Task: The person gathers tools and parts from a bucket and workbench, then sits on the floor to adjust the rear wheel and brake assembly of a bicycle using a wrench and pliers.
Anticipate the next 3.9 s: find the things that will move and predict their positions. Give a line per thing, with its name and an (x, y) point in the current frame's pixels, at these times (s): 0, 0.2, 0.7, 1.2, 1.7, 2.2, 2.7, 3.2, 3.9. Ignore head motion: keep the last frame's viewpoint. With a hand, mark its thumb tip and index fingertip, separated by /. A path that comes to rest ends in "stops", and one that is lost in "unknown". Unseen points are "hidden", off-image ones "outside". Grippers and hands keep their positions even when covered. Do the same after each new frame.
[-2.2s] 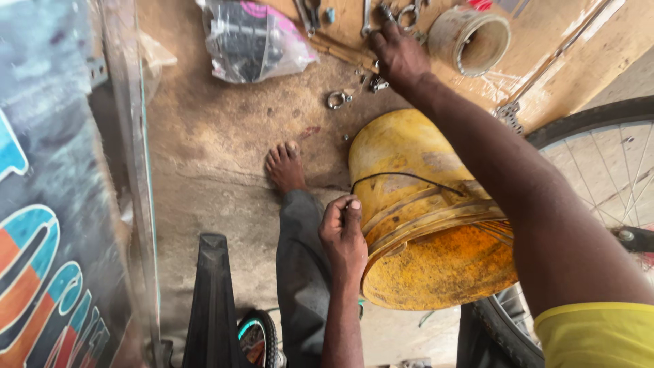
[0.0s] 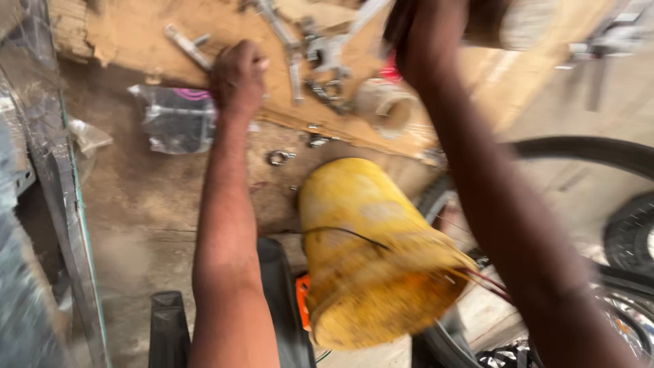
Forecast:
red Y-shaped hex wrench: hidden (453, 149) outside outside outside outside outside outside outside
left hand: (262, 60)/(255, 61) (262, 111)/(251, 104) outside outside outside outside outside outside outside
right hand: (407, 29)/(412, 36) (448, 182)/(445, 183) outside outside outside outside outside outside outside

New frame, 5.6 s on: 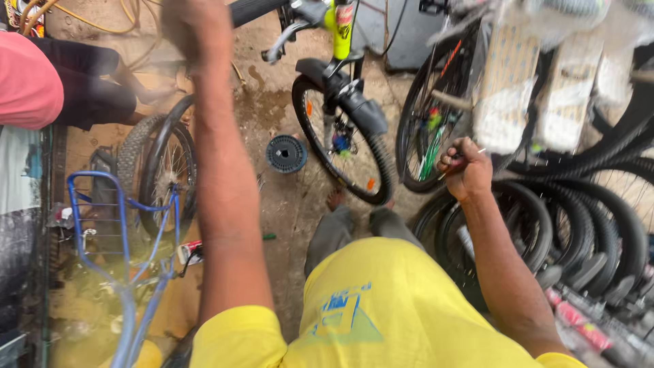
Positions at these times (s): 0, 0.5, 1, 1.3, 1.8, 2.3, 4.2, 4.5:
red Y-shaped hex wrench: (457, 164) (408, 141) (335, 162) hidden hidden hidden hidden hidden
neon green and black bicycle with orange wheel reflectors: hidden hidden (326, 122) (325, 118) (316, 113) (338, 103) hidden (282, 113)
right hand: (469, 137)/(459, 144) (400, 141)/(398, 147) (334, 174)/(342, 171) (322, 144)/(333, 146) (302, 114)/(310, 127) (325, 122)/(324, 126) unknown

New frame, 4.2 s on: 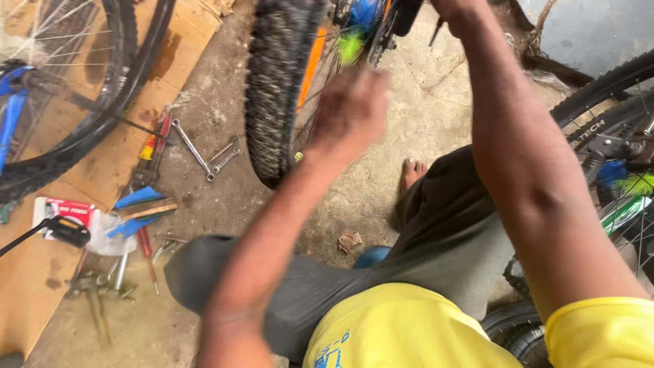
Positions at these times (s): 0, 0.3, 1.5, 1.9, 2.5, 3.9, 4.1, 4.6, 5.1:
neon green and black bicycle with orange wheel reflectors: hidden (323, 43) (352, 92) (271, 84) (212, 79) (208, 99) (229, 87) (224, 80) (187, 130)
left hand: (379, 90)/(384, 81) (351, 96)/(350, 90) (357, 87)/(332, 76) unknown

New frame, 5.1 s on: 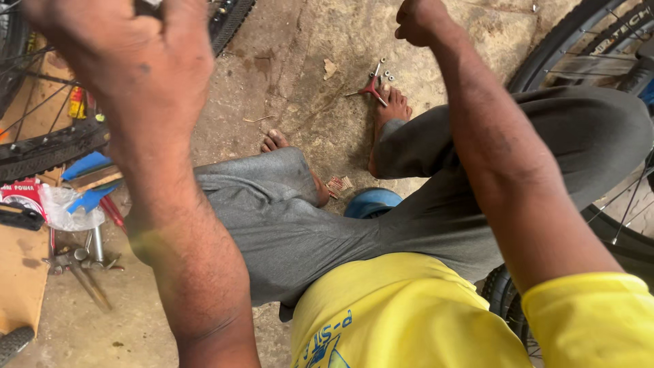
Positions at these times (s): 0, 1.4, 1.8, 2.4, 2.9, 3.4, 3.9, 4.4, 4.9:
neon green and black bicycle with orange wheel reflectors: (72, 92) (67, 96) (46, 79) (46, 27) stops
left hand: (162, 6)/outside (190, 26)/outside outside (279, 27)/(267, 3) outside outside outside outside outside
right hand: (394, 32)/(396, 19) (399, 72)/(397, 69) (383, 78)/(386, 77) (372, 86)/(379, 80) (323, 10)/(327, 3) outside outside outside outside

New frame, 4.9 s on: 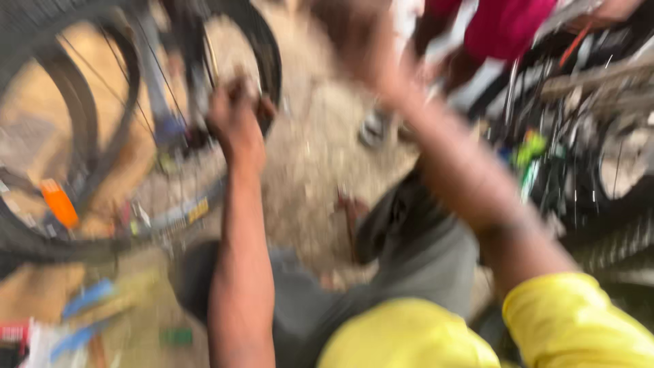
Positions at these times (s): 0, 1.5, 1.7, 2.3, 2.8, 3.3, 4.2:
neon green and black bicycle with orange wheel reflectors: (163, 133) (163, 133) (163, 133) (163, 133) (163, 133) (163, 133) (162, 100)
left hand: (251, 81)/(251, 75) (275, 100)/(272, 99) (275, 100)/(274, 109) (281, 100)/(277, 106) (249, 92)/(246, 88) (226, 130)/(226, 130) (206, 125)/(194, 108)
right hand: (301, 55)/(306, 59) (287, 108)/(282, 103) (283, 110)/(278, 106) (344, 153)/(341, 153) (333, 199)/(342, 192) (262, 103)/(260, 100) (230, 99)/(227, 93)

